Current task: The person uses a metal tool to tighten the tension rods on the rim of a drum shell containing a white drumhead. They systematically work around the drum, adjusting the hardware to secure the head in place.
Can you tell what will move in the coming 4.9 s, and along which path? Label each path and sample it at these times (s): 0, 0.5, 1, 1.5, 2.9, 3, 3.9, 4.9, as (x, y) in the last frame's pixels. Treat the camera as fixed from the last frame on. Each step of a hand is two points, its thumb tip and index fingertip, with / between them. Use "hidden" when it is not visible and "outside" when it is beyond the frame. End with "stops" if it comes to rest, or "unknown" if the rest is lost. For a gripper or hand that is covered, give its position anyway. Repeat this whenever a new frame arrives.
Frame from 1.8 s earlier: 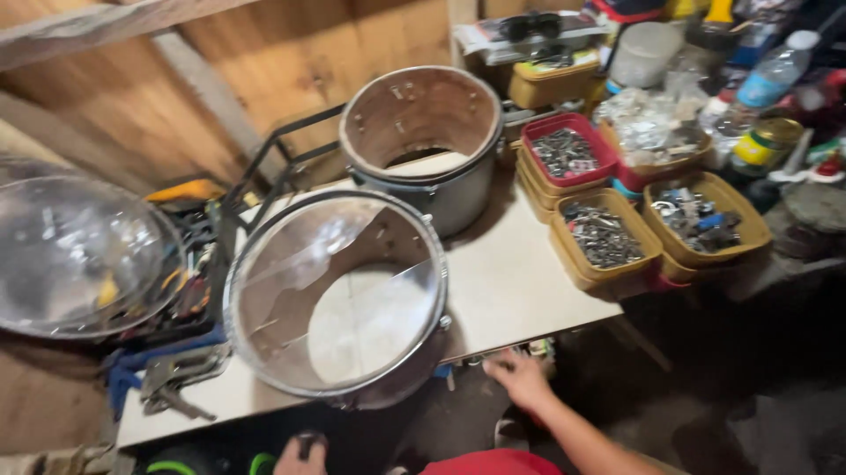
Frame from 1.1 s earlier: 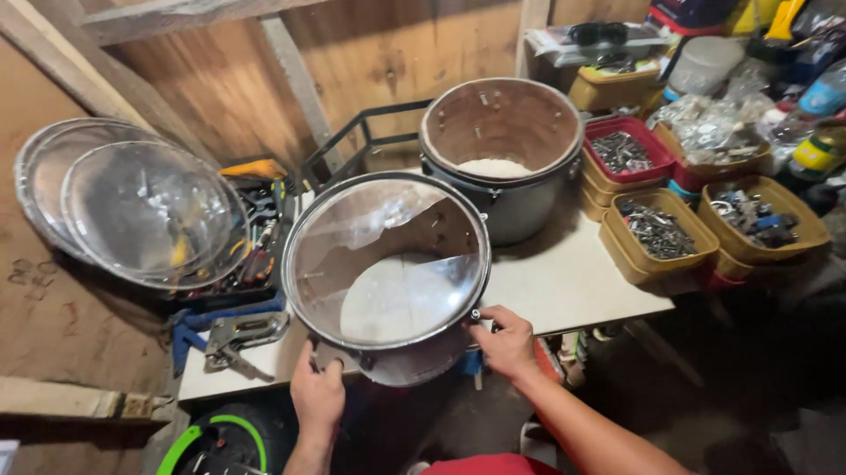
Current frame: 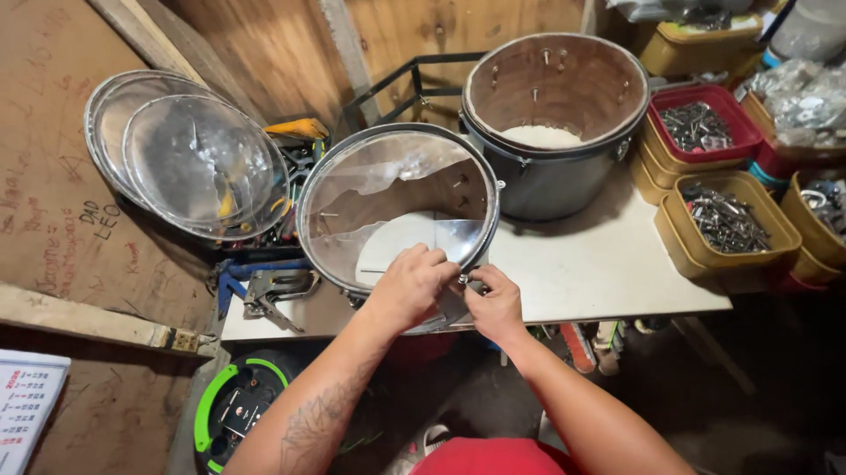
metal hex key: (394, 274) (409, 259) (432, 275) (454, 308) (428, 269) (428, 277) (459, 258) (457, 264)
left hand: (458, 285)/(450, 284) (453, 277)/(453, 278) (447, 282)/(456, 272) (459, 372)/(460, 335) (404, 278)/(410, 263) (406, 287)/(412, 273) (458, 257)/(475, 242) (460, 265)/(471, 252)

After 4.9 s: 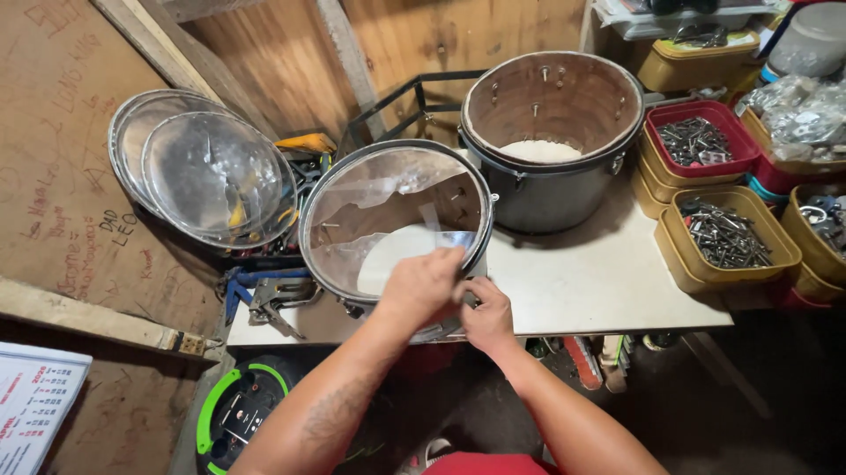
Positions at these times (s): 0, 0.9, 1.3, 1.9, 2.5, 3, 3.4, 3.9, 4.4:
metal hex key: (448, 270) (438, 284) (433, 290) (411, 278) (380, 287) stops
left hand: (450, 271)/(462, 259) (455, 289)/(455, 273) (424, 304)/(434, 297) (410, 288)/(412, 273) (383, 287)/(381, 285) (384, 289)/(378, 290) stops

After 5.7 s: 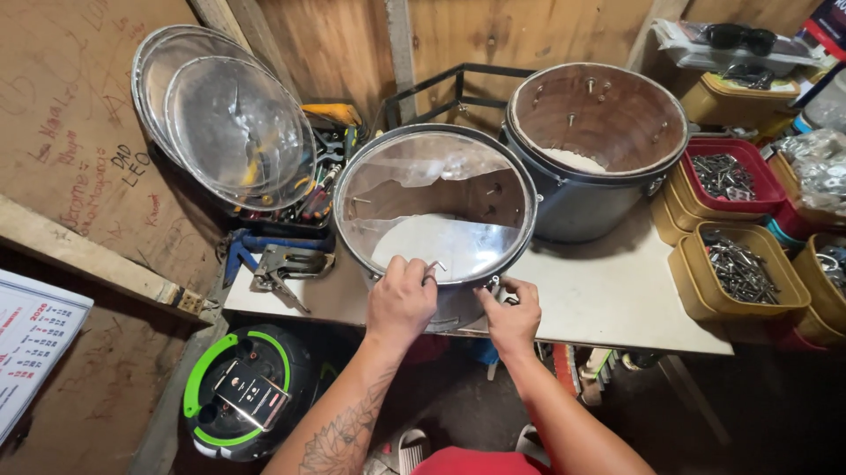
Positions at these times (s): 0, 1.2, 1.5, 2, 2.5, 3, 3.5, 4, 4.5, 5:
metal hex key: (431, 268) (431, 267) (430, 268) (432, 267) (433, 268) (434, 267) (450, 266) (428, 263) (434, 245) (436, 245)
metal tension rod: (496, 281) (495, 281) (495, 280) (496, 280) (496, 280) (497, 280) (497, 281) (505, 293) (506, 291) (508, 298)
left hand: (432, 275)/(423, 278) (433, 276)/(423, 278) (433, 275)/(422, 278) (432, 276)/(422, 278) (433, 276)/(422, 278) (434, 276)/(423, 278) (455, 278)/(448, 268) (495, 279)/(496, 277) stops
right hand: (481, 290)/(499, 283) (484, 287)/(492, 282) (484, 286)/(494, 282) (484, 288)/(493, 280) (483, 287)/(495, 282) (484, 287)/(491, 281) (495, 290)/(491, 284) (493, 294)/(493, 289) stops

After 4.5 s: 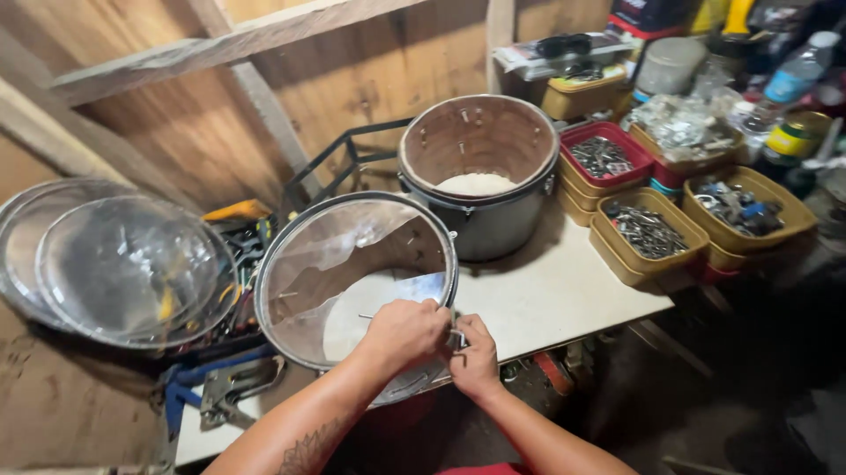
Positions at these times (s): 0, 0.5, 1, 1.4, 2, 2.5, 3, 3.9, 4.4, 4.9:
metal hex key: (370, 317) (372, 316) (372, 325) (370, 330) (369, 348) (362, 338) (369, 326) (370, 319) hidden hidden
metal tension rod: (455, 334) (458, 341) (459, 341) (454, 338) (448, 326) (447, 329) (462, 338) (463, 331) (650, 211) hidden
left hand: (440, 326)/(433, 325) (441, 327)/(435, 329) (433, 325)/(437, 327) (431, 325)/(433, 327) (438, 326)/(428, 327) (442, 332)/(430, 320) (438, 328)/(434, 332) (446, 334)/(443, 319) (641, 230)/(628, 218) (435, 453)/(427, 463)
right hand: (447, 347)/(445, 336) (448, 342)/(446, 340) (448, 346)/(447, 342) (434, 347)/(443, 337) (445, 345)/(440, 343) (444, 347)/(439, 338) (450, 350)/(451, 335) (619, 415)/(622, 416) (655, 453)/(661, 472) (638, 419)/(656, 452)

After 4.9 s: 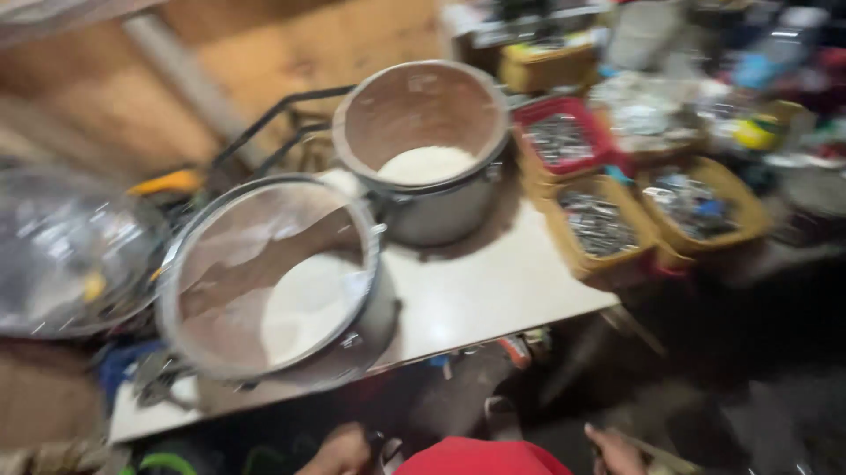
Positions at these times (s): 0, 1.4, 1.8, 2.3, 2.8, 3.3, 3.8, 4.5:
drum with torn clear head: (275, 284) (219, 284) (213, 287) (222, 283) (224, 278) stops
open drum shell without head: (422, 145) (454, 206) (452, 208) (452, 208) (452, 208) (452, 208) (455, 205) (462, 202)
metal hex key: hidden (224, 388) (279, 375) (253, 302) (257, 282) (253, 254) (275, 243) (282, 224)
left hand: (372, 443)/(364, 452) (234, 389)/(236, 377) (280, 382)/(286, 363) (288, 292)/(303, 283) (288, 280)/(305, 277) (302, 264)/(308, 269) (308, 260)/(315, 265) (318, 262)/(319, 259)
right hand: (578, 413)/(590, 446) (422, 280)/(435, 267) (372, 294)/(372, 283) (328, 286)/(330, 275) (326, 284)/(327, 279) (338, 300)/(340, 286) (449, 214)/(451, 206) (453, 212)/(458, 202)

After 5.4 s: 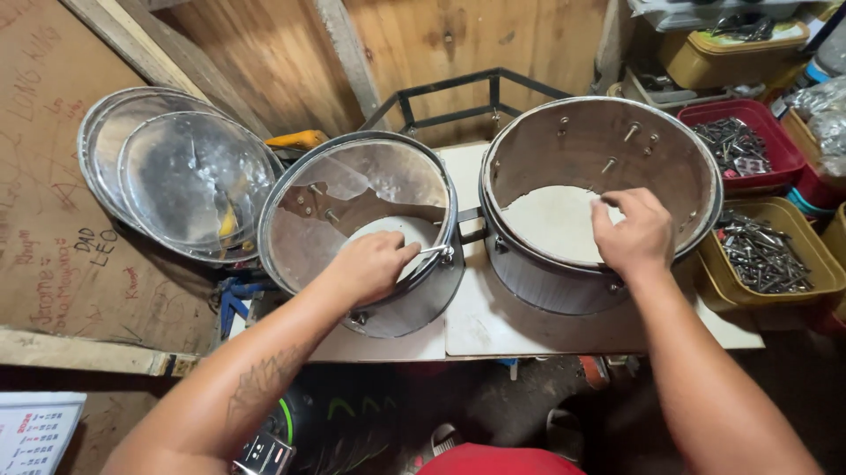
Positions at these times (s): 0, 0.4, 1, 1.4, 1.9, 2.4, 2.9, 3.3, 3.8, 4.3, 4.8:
metal hex key: (415, 253) (442, 271) (419, 242) (405, 225) (407, 257) (473, 273) (450, 166) (413, 249) (432, 260) (375, 272) (357, 233)
left hand: (404, 259)/(417, 247) (448, 303)/(446, 296) (467, 208)/(456, 210) (415, 221)/(407, 227) (381, 260)/(381, 260) (501, 309)/(507, 297) (465, 194)/(461, 175) (395, 257)/(388, 252) (428, 276)/(428, 276) (370, 291)/(368, 280) (343, 250)/(342, 241)
right hand: (601, 203)/(605, 196) (458, 278)/(462, 262) (448, 260)/(453, 257) (444, 257)/(450, 253) (446, 257)/(449, 253) (450, 257)/(447, 255) (448, 261)/(455, 259) (442, 257)/(443, 252) (450, 262)/(451, 251) (441, 261)/(446, 251) (443, 262)/(446, 256)

